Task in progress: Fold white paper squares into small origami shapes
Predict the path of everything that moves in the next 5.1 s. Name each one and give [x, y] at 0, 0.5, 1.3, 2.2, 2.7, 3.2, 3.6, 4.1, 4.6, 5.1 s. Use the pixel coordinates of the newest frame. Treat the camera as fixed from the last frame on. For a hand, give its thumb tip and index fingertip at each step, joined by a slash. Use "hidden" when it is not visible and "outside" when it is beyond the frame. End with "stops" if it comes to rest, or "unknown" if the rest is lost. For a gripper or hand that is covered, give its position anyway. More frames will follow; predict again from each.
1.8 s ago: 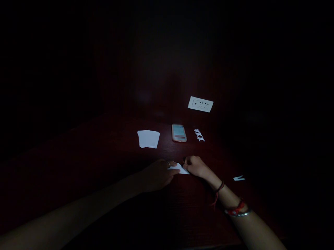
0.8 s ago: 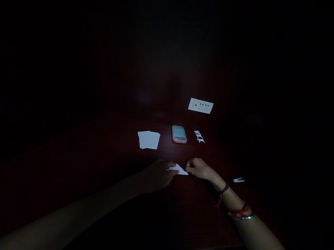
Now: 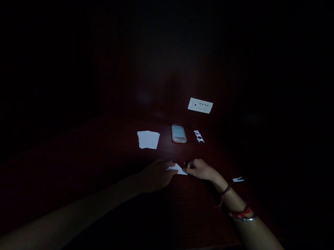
folded white paper: [177, 169] [176, 167] [176, 165] [171, 165] [171, 161] [176, 165] [174, 168] [176, 168] stops
thin white paper strip: [185, 165] [187, 163] [243, 180] [244, 182] stops
left hand: [171, 177]/[179, 172] [171, 178]/[177, 168] [229, 181]/[231, 174] [165, 171]/[171, 165] [162, 154]/[168, 153] [164, 175]/[173, 170] [162, 177]/[172, 174] [163, 179]/[175, 177] [166, 178]/[178, 172] [165, 179]/[179, 174]
right hand: [187, 171]/[189, 175] [191, 169]/[191, 170] [250, 182]/[247, 183] [178, 171]/[176, 164] [178, 163]/[177, 162] [181, 171]/[179, 165] [182, 173]/[177, 171] [179, 168]/[182, 168] [179, 165]/[181, 166] [179, 164]/[180, 164]

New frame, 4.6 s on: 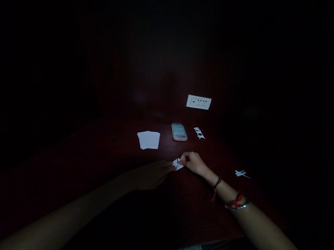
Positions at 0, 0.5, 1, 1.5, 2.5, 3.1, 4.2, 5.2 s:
left hand: [166, 176]/[177, 169] [165, 176]/[179, 171] [164, 176]/[177, 170] [157, 172]/[172, 169] [161, 171]/[169, 170] [168, 168]/[168, 166] [171, 168]/[168, 167] [170, 162]/[169, 163]
right hand: [179, 162]/[181, 163] [179, 162]/[180, 162] [179, 161]/[178, 163] [180, 169]/[172, 170] [182, 168]/[175, 167] [176, 169]/[174, 166] [176, 167]/[176, 165] [174, 162]/[173, 162]

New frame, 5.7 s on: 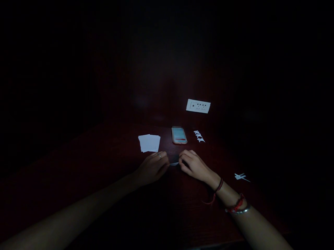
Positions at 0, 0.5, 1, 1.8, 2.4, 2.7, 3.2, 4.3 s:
left hand: [167, 164]/[166, 166] [170, 165]/[169, 167] [169, 166]/[168, 168] [167, 170]/[172, 164] [167, 167]/[167, 165] [165, 168]/[166, 170] [164, 175]/[170, 173] [160, 161]/[167, 152]
right hand: [183, 162]/[182, 164] [177, 165]/[174, 165] [179, 165]/[178, 164] [178, 173]/[174, 165] [178, 169]/[176, 168] [183, 169]/[179, 172] [178, 176]/[174, 169] [180, 169]/[175, 166]

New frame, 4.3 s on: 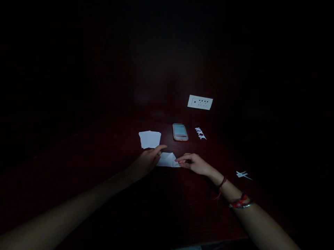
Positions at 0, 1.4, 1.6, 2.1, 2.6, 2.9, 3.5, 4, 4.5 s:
folded white paper: [168, 160] [170, 161] [173, 160] [176, 163] [175, 162] [175, 163] [176, 163] [176, 165] [175, 166]
left hand: [160, 156]/[167, 148] [162, 158]/[165, 149] [165, 157]/[170, 147] [166, 162]/[172, 156] [170, 161]/[167, 144] [169, 161]/[169, 143] [168, 161]/[175, 142] [167, 162]/[180, 147] [168, 162]/[181, 146]
right hand: [180, 165]/[175, 162] [178, 174]/[174, 162] [175, 175]/[172, 162] [176, 167]/[176, 153] [176, 165]/[176, 153] [175, 165]/[176, 156] [180, 157]/[177, 157] [181, 155]/[180, 160] [180, 160]/[179, 163]

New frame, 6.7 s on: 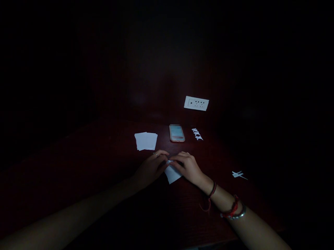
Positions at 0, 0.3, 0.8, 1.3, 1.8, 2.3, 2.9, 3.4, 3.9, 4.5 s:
right hand: [172, 163]/[169, 161] [172, 161]/[171, 162] [171, 162]/[170, 163] [173, 161]/[171, 163] [174, 162]/[174, 165] [174, 162]/[172, 164] [171, 166]/[171, 164] [173, 165]/[172, 163] [173, 165]/[171, 161] [172, 164]/[174, 166]

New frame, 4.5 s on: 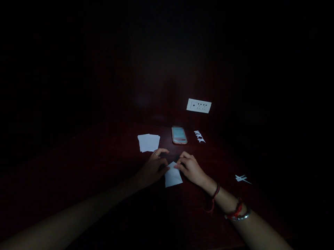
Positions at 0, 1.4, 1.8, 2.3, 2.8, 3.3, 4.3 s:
folded white paper: [173, 175] [171, 164] stops
left hand: [168, 167]/[167, 170] [165, 173]/[170, 173] [166, 168]/[165, 157] [167, 168]/[165, 163] stops
right hand: [175, 166]/[177, 167] [180, 165]/[179, 155] [178, 167]/[178, 160] [179, 163]/[178, 159] [177, 163]/[176, 151] stops

